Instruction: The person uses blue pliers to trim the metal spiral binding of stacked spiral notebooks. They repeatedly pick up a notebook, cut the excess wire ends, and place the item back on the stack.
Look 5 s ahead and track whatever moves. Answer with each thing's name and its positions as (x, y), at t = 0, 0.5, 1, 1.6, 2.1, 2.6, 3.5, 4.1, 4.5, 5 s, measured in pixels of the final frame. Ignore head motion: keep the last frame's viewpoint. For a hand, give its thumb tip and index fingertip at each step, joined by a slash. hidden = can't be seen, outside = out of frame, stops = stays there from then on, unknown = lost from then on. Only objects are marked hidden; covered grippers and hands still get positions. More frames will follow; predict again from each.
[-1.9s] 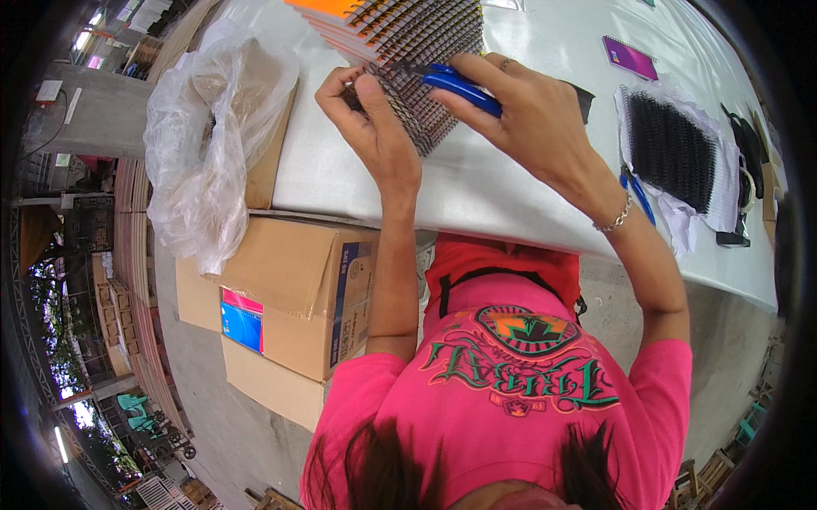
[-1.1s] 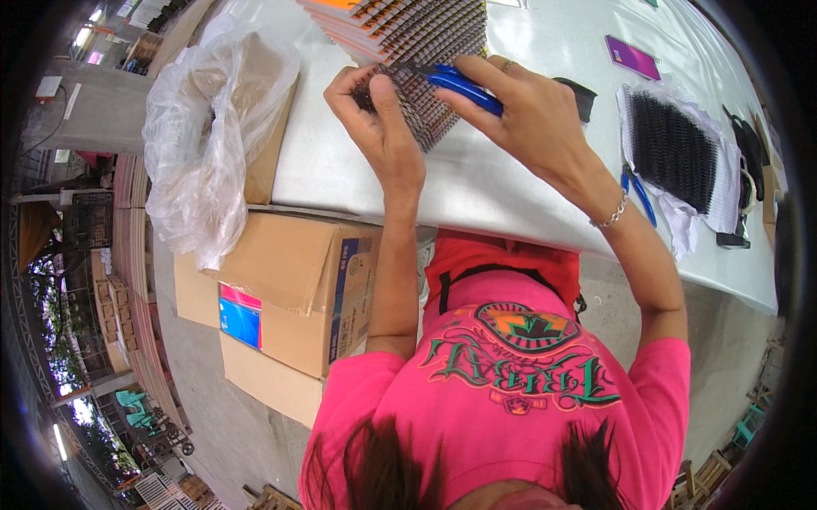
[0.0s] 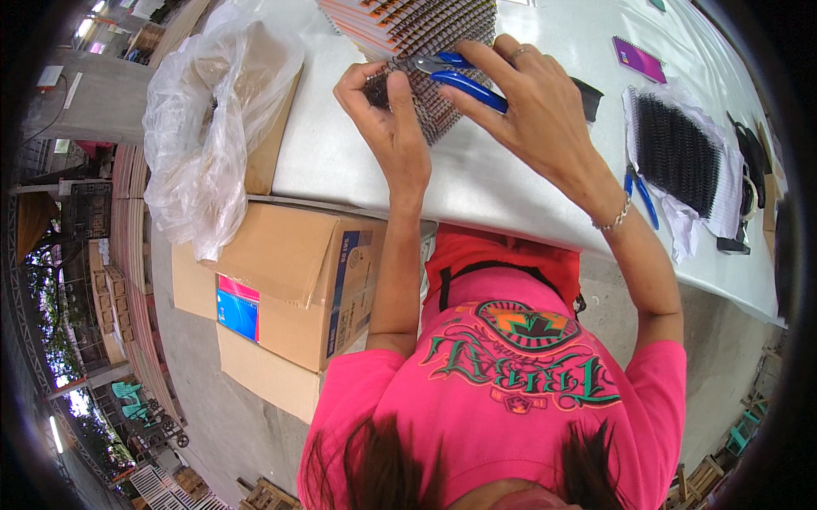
blue-handled cutting pliers: (454, 73) (469, 78) (454, 81) (459, 84) (468, 94) (460, 93) (464, 99) (468, 104) (458, 102) (469, 105)
clump of black wire offcuts: (377, 91) (370, 93) (382, 93) (389, 97) (380, 101) (389, 103) (386, 105) (374, 108) (390, 110) (378, 109)
left hand: (396, 79)/(382, 65) (383, 79)/(363, 61) (400, 80)/(386, 67) (408, 85)/(390, 70) (393, 86)/(383, 75) (405, 91)/(390, 80) (400, 93)/(383, 80) (384, 95)/(373, 87) (414, 100)/(394, 87) (392, 98)/(375, 88)
right hand: (449, 95)/(465, 55) (460, 101)/(478, 57) (450, 103)/(463, 65) (453, 108)/(470, 64) (455, 112)/(473, 84) (455, 114)/(471, 66) (454, 119)/(469, 78) (457, 118)/(471, 89) (451, 121)/(466, 85) (462, 122)/(475, 87)

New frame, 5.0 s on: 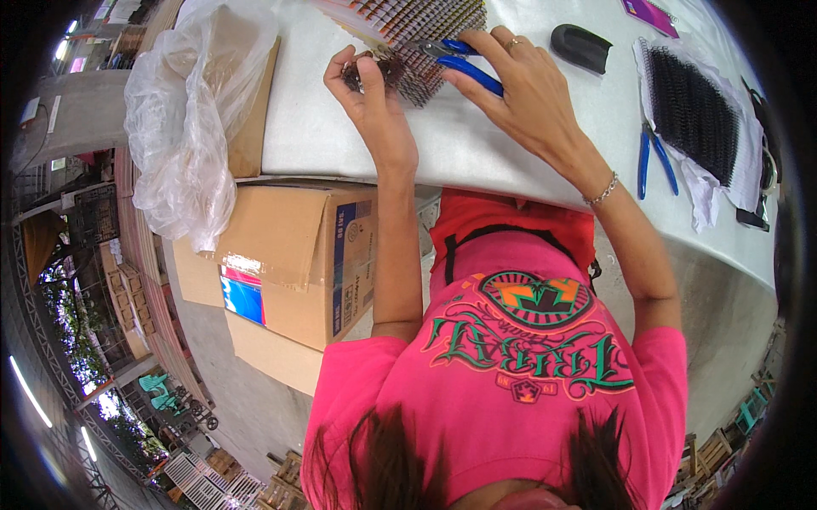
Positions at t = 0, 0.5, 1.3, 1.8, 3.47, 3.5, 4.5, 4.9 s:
blue-handled cutting pliers: (457, 59) (445, 61) (447, 65) (462, 67) (457, 79) (456, 79) (459, 84) (467, 83)
clump of black wire offcuts: (354, 74) (369, 75) (372, 80) (369, 81) (386, 89) stops
left hand: (367, 60)/(349, 52) (401, 61)/(372, 53) (409, 70)/(378, 59) (396, 70)/(372, 63) (412, 75)/(395, 63) (412, 75)/(395, 64) (415, 80)/(399, 69) (407, 79)/(389, 69)
right hand: (451, 78)/(463, 38) (437, 81)/(451, 45) (442, 84)/(456, 46) (451, 87)/(466, 48) (446, 92)/(459, 61) (445, 93)/(459, 63) (447, 98)/(462, 71) (459, 100)/(473, 63)

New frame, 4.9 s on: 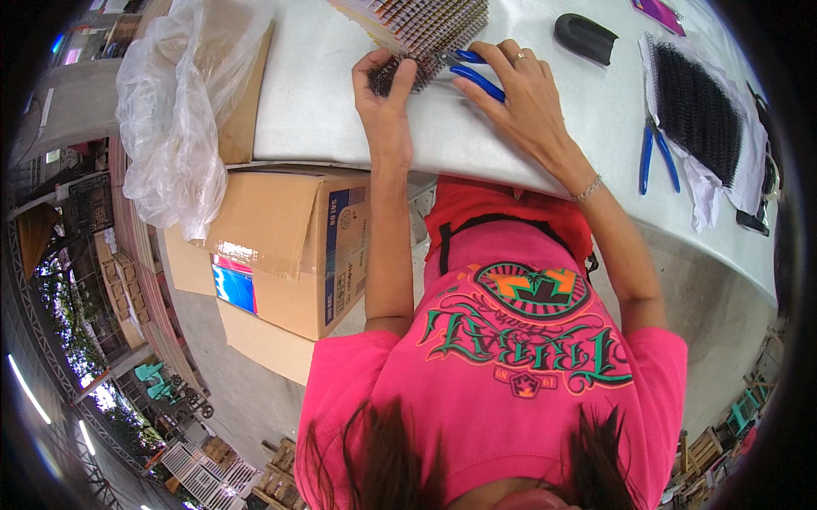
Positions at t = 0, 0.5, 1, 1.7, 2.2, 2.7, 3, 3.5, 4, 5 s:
blue-handled cutting pliers: (467, 69) (459, 70) (467, 74) (463, 71) (462, 72) (466, 76) (459, 75) (469, 78) (478, 98) (484, 99)
clump of black wire offcuts: (382, 79) (391, 81) (386, 80) (392, 83) (393, 83) (393, 85) (396, 88) (392, 86) (372, 85) hidden
left hand: (404, 63)/(386, 52) (419, 69)/(402, 57) (409, 67)/(395, 56) (421, 72)/(405, 61) (421, 71)/(405, 61) (421, 74)/(400, 62) (423, 74)/(409, 64) (413, 71)/(405, 64) (348, 74)/(355, 65) (122, 36)/(112, 60)
right hand: (459, 85)/(474, 48) (450, 87)/(464, 50) (453, 85)/(470, 60) (454, 88)/(468, 50) (451, 86)/(465, 57) (457, 93)/(472, 58) (453, 92)/(465, 57) (459, 86)/(474, 69) (474, 112)/(484, 81) (486, 110)/(487, 79)

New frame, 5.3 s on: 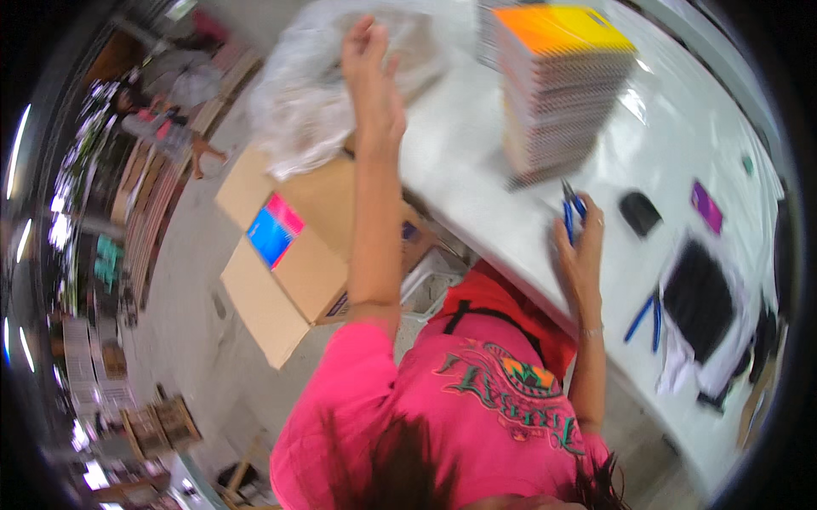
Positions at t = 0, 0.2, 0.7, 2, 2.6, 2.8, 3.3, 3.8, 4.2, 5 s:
blue-handled cutting pliers: (572, 210) (571, 209) (546, 206) (538, 199) (540, 204) stops
left hand: (379, 29)/(371, 20) (453, 112)/(455, 103) (520, 187)/(511, 168) (515, 180)/(511, 167) (516, 186)/(513, 173) (516, 186)/(511, 171) (511, 181)/(508, 168) (516, 189)/(514, 175) stops
right hand: (561, 222)/(579, 196) (561, 222)/(585, 196) (540, 225)/(562, 202) (532, 209)/(550, 201) (533, 215)/(553, 194) (533, 215)/(552, 195) (534, 214)/(550, 207) (534, 214)/(553, 197) (533, 214)/(550, 208) (535, 218)/(553, 199)

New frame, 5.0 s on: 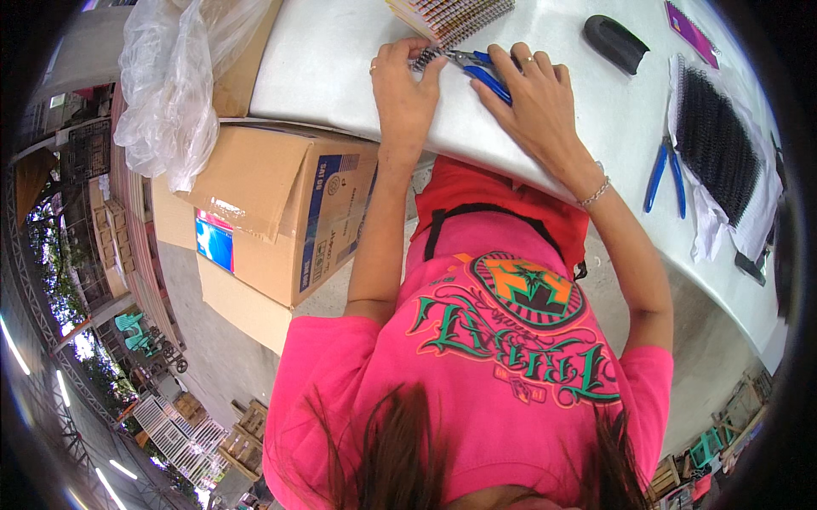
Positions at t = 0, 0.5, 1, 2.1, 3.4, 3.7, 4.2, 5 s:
blue-handled cutting pliers: (479, 70) (471, 67) (480, 80) outside outside outside outside outside
left hand: (442, 60)/(424, 43) (445, 61)/(430, 48) (130, 36)/(120, 38) unknown
right hand: (479, 84)/(492, 53) (472, 79)/(490, 63) (483, 94)/(495, 67) outside outside outside outside (413, 2)/outside

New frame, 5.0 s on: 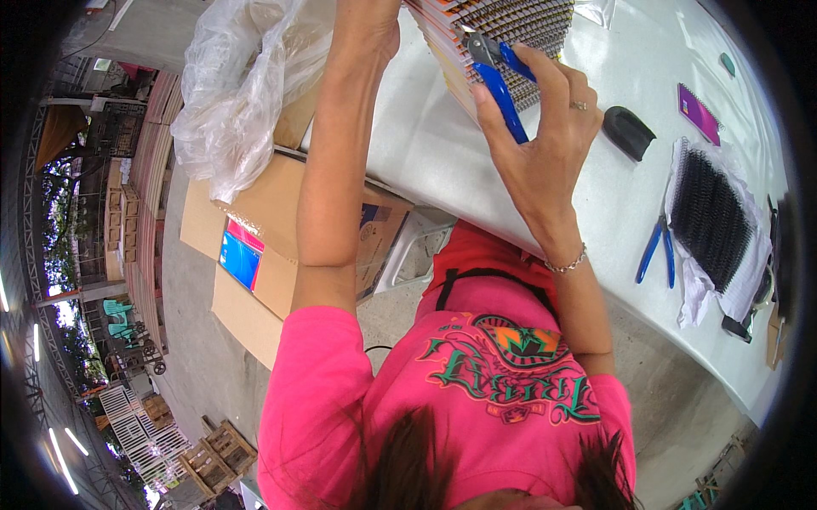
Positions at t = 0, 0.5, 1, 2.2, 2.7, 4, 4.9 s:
blue-handled cutting pliers: (497, 74) (502, 79) (505, 80) (492, 79) (500, 83) (489, 92) (488, 100)
right hand: (477, 92)/(512, 49) (479, 98)/(517, 56) (486, 95)/(498, 68) (466, 98)/(507, 58) (480, 100)/(505, 67) (472, 109)/(507, 72) (482, 108)/(485, 94)

